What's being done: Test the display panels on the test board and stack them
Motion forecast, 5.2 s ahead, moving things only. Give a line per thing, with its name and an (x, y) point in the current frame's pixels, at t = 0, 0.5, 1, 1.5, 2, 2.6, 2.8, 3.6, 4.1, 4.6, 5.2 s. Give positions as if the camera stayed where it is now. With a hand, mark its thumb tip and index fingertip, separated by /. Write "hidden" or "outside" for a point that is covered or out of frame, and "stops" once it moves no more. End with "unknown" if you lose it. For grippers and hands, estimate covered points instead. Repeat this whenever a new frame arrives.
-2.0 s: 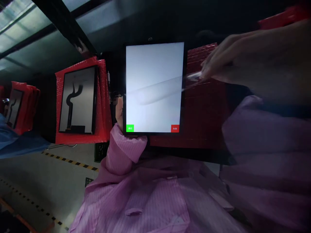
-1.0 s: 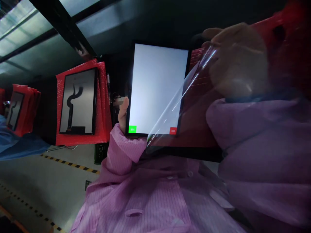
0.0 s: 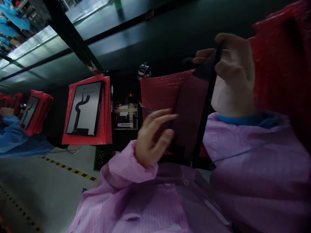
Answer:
display panel with black flex cable: (194, 110) (191, 109) (197, 114) (197, 106) (175, 110) (170, 110) stops
blue marker pen: hidden hidden hidden hidden hidden (219, 91) (219, 91) (215, 91) (212, 91) (237, 129) (186, 123)
blue pen cap: hidden hidden hidden hidden hidden hidden hidden hidden hidden (185, 125) (200, 110)
orange ribbon cable: hidden (137, 103) (137, 103) (137, 103) (137, 103) hidden hidden (125, 81) (126, 88) stops
left hand: (170, 129)/(177, 116) (136, 127)/(136, 118) (144, 131)/(138, 117) (148, 134)/(149, 122) (139, 117)/(142, 117) (144, 99)/(146, 102) (144, 100)/(146, 103) (128, 87)/(130, 82) (160, 111)/(166, 106) (189, 143)/(184, 120) (172, 139)/(165, 152)
right hand: (215, 71)/(217, 39) (211, 73)/(211, 44) (222, 68)/(219, 57) (220, 85)/(218, 72) (188, 94)/(186, 88) (151, 110)/(151, 110) (151, 108)/(150, 108) (179, 84)/(176, 87) (209, 87)/(211, 78) (202, 120)/(185, 126) (180, 129)/(173, 127)

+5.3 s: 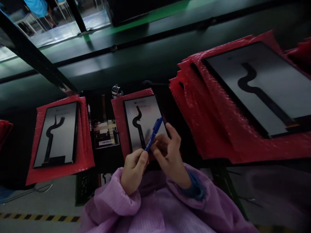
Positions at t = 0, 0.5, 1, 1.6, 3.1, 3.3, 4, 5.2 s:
blue marker pen: (154, 135) (169, 147) (169, 147) (170, 147) (191, 119) (170, 122) stops
blue pen cap: (158, 125) (151, 155) (138, 157) (146, 156) (192, 108) hidden hidden hidden
left hand: (149, 150)/(146, 166) (155, 159)/(153, 160) (142, 159)/(140, 167) (149, 159)/(146, 161) (146, 159)/(139, 146) (147, 165)/(138, 150) (134, 156)/(126, 145) unknown
right hand: (153, 143)/(152, 130) (159, 149)/(151, 154) unknown

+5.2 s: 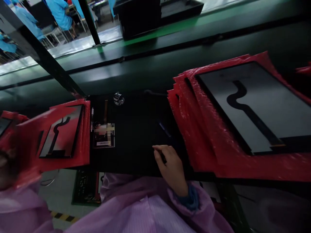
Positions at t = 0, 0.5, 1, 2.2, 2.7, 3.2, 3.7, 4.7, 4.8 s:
display panel with black flex cable: (250, 107) (250, 107) (250, 107) (250, 107) (250, 107) (250, 107) (250, 107) (147, 134) (148, 134)
red bubble wrap sleeve: (247, 113) (247, 113) (247, 113) (247, 113) (247, 113) (247, 113) (247, 113) (143, 136) (145, 136)
blue marker pen: (165, 130) (165, 130) (165, 130) (165, 130) (165, 130) (163, 135) (250, 154) (178, 190) (185, 188)
blue pen cap: hidden hidden hidden hidden hidden (159, 130) (244, 138) (153, 185) (156, 181)
right hand: (155, 150)/(151, 148) (155, 152)/(151, 149) (135, 142)/(138, 135) (61, 133)/(80, 122) (83, 142)/(84, 127) (166, 139)/(163, 141) (224, 154)/(235, 152) (155, 177)/(149, 176) (159, 171)/(156, 176)

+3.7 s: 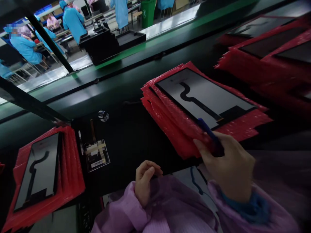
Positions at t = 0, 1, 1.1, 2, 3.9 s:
display panel with black flex cable: (199, 97) (137, 142) stops
red bubble wrap sleeve: (199, 102) (134, 146) stops
blue marker pen: (210, 135) (176, 186) (180, 181) (186, 157) (266, 96)
blue pen cap: (202, 124) (156, 191) (157, 186) (130, 168) (128, 159)
left hand: (155, 166)/(159, 169) (133, 155)/(126, 146) (129, 154)/(120, 144) (129, 170)/(132, 177) (128, 160)/(129, 158)
right hand: (196, 141)/(203, 136) (155, 182)/(150, 183) (156, 175)/(156, 180) (162, 152)/(159, 155) (220, 98)/(238, 107)

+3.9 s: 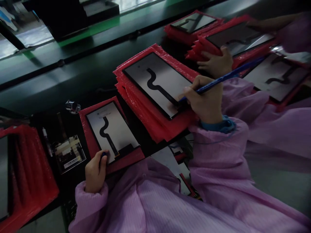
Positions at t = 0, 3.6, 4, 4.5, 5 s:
blue marker pen: (219, 80) (129, 116) stops
right hand: (185, 84)/(198, 92) (132, 175)/(134, 171) (135, 150)/(137, 138) (131, 141)/(133, 128) (104, 141)/(99, 121)

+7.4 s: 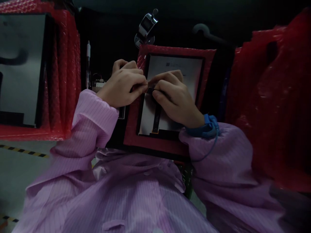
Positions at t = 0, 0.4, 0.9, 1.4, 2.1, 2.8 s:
orange ribbon cable: (145, 85) (145, 86) (145, 88) (145, 87) (126, 78) (126, 78)
left hand: (146, 87)/(141, 94) (145, 87)/(140, 94) (147, 89)/(139, 95) (150, 92)/(143, 95) (129, 120)/(121, 104) (132, 123)/(126, 107)
right hand: (153, 92)/(154, 99) (152, 92)/(153, 99) (150, 93)/(151, 99) (149, 95)/(149, 100) (180, 135)/(188, 121) (178, 135)/(186, 117)

